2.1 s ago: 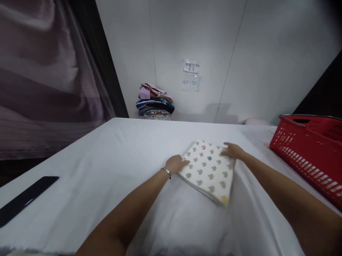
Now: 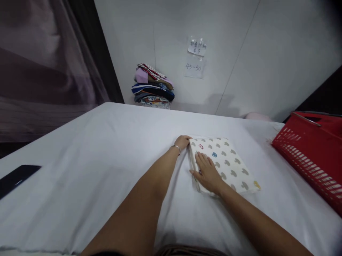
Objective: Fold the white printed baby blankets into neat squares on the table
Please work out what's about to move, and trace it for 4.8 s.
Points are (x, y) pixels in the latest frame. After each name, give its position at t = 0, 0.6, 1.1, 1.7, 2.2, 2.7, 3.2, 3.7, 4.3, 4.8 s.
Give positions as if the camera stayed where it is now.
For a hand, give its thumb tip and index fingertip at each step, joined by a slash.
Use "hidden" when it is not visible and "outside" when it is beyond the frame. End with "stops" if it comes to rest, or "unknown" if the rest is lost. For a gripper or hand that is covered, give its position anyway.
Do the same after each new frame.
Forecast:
white mushroom-print baby blanket: (222, 164) (217, 163) (218, 162) (224, 165) (233, 165) (200, 167) (200, 171) stops
left hand: (189, 141)/(192, 139) (193, 173)/(206, 164) (193, 173)/(208, 172) (198, 171)/(210, 169) (213, 144)/(210, 126) unknown
right hand: (191, 170)/(194, 154) (248, 170)/(245, 165) (244, 172)/(244, 165) (256, 172)/(251, 159) (292, 176)/(284, 154) (218, 144)/(219, 144) (213, 144)/(209, 142) (211, 144)/(211, 145) (212, 145)/(210, 148) (210, 146)/(206, 145)

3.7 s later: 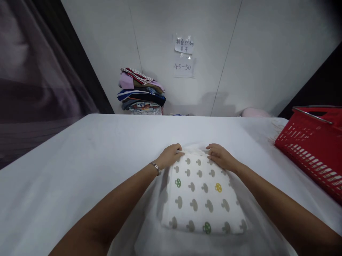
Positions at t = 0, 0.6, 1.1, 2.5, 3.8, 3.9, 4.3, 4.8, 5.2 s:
white mushroom-print baby blanket: (201, 192) (200, 191) (200, 191) (200, 190) (201, 190) (201, 190) (201, 189) (201, 189) (199, 181)
right hand: (209, 156)/(209, 156) (210, 156)/(209, 160) (208, 157)/(204, 157) (206, 155)/(203, 154) (206, 156)/(205, 157) (207, 155)/(205, 156) (207, 156)/(205, 157) (205, 152)/(205, 155) (203, 147)/(202, 149)

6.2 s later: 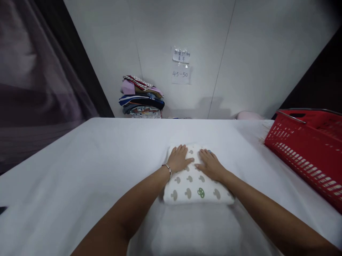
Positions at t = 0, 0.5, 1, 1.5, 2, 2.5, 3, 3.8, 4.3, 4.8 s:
white mushroom-print baby blanket: (197, 176) (196, 173) (195, 171) (195, 171) (193, 172) (196, 172) (203, 180) (200, 180) (201, 180) (202, 178)
left hand: (193, 159)/(188, 149) (192, 159)/(188, 149) (191, 166)/(186, 154) (190, 163)/(185, 153) (193, 185)/(191, 172) (182, 188)/(170, 175) (195, 207)/(182, 187) (193, 171)/(187, 159) (187, 163)/(184, 157) (184, 152)/(183, 150)
right hand: (196, 162)/(197, 151) (195, 155)/(198, 146) (195, 154)/(198, 146) (197, 187)/(197, 177) (208, 181)/(207, 170) (218, 180)/(222, 168) (230, 184)/(229, 172) (202, 182)/(200, 167) (209, 155)/(208, 149) (203, 148)/(201, 145)

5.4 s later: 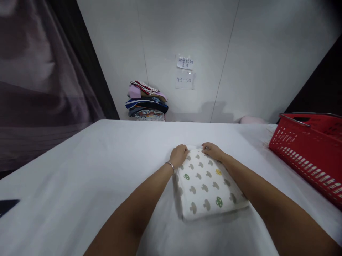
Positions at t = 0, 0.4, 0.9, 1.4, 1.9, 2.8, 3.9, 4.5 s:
white mushroom-print baby blanket: (206, 182) (206, 181) (205, 182) (205, 181) (207, 178) (210, 176) (211, 175) (211, 173)
left hand: (188, 151)/(187, 153) (186, 150)/(185, 152) (197, 158)/(195, 152) (193, 157)/(193, 153) (182, 154)/(179, 152) (181, 174)/(178, 171) (193, 193)/(196, 186) (186, 186)/(194, 184)
right hand: (203, 151)/(202, 151) (201, 148)/(202, 149) (201, 148)/(200, 150) (199, 156)/(198, 149) (222, 170)/(226, 161) (231, 172)/(226, 167) (223, 205)/(218, 197) (220, 202)/(214, 196)

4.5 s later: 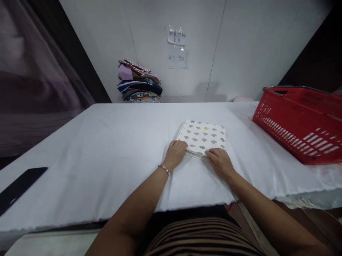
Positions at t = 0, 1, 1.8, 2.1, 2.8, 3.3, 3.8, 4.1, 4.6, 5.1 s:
white mushroom-print baby blanket: (202, 138) (201, 139) (201, 139) (200, 139) (200, 144) (200, 145) (199, 142) (200, 141) stops
left hand: (182, 149)/(189, 147) (178, 150)/(184, 144) (184, 128)/(181, 130) (180, 127)/(179, 129) (182, 123)/(180, 125) (183, 120)/(181, 123) (182, 122)/(181, 128) (182, 128)/(180, 131) (180, 130)/(177, 136) (178, 133)/(177, 137)
right hand: (208, 156)/(204, 154) (201, 160)/(200, 149) (199, 152)/(200, 144) (199, 153)/(199, 144) (208, 135)/(208, 131) (206, 132)/(208, 128) (203, 136)/(203, 132) (201, 144)/(199, 139) (197, 150)/(195, 146) (197, 158)/(195, 148)

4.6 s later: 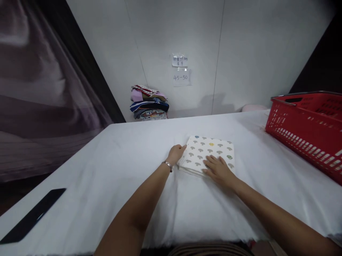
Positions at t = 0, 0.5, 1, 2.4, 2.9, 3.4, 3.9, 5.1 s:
left hand: (186, 146)/(184, 152) (185, 149)/(183, 154) (187, 172)/(193, 159) (187, 166)/(191, 161) (192, 169)/(194, 161) (195, 167)/(197, 162) (195, 167)/(199, 167) (190, 154)/(188, 158)
right hand: (204, 169)/(202, 163) (206, 178)/(202, 166) (230, 159)/(237, 151) (237, 168)/(232, 159) (229, 169)/(221, 161) (220, 168)/(214, 165) (219, 169)/(213, 167) (188, 143)/(191, 147)

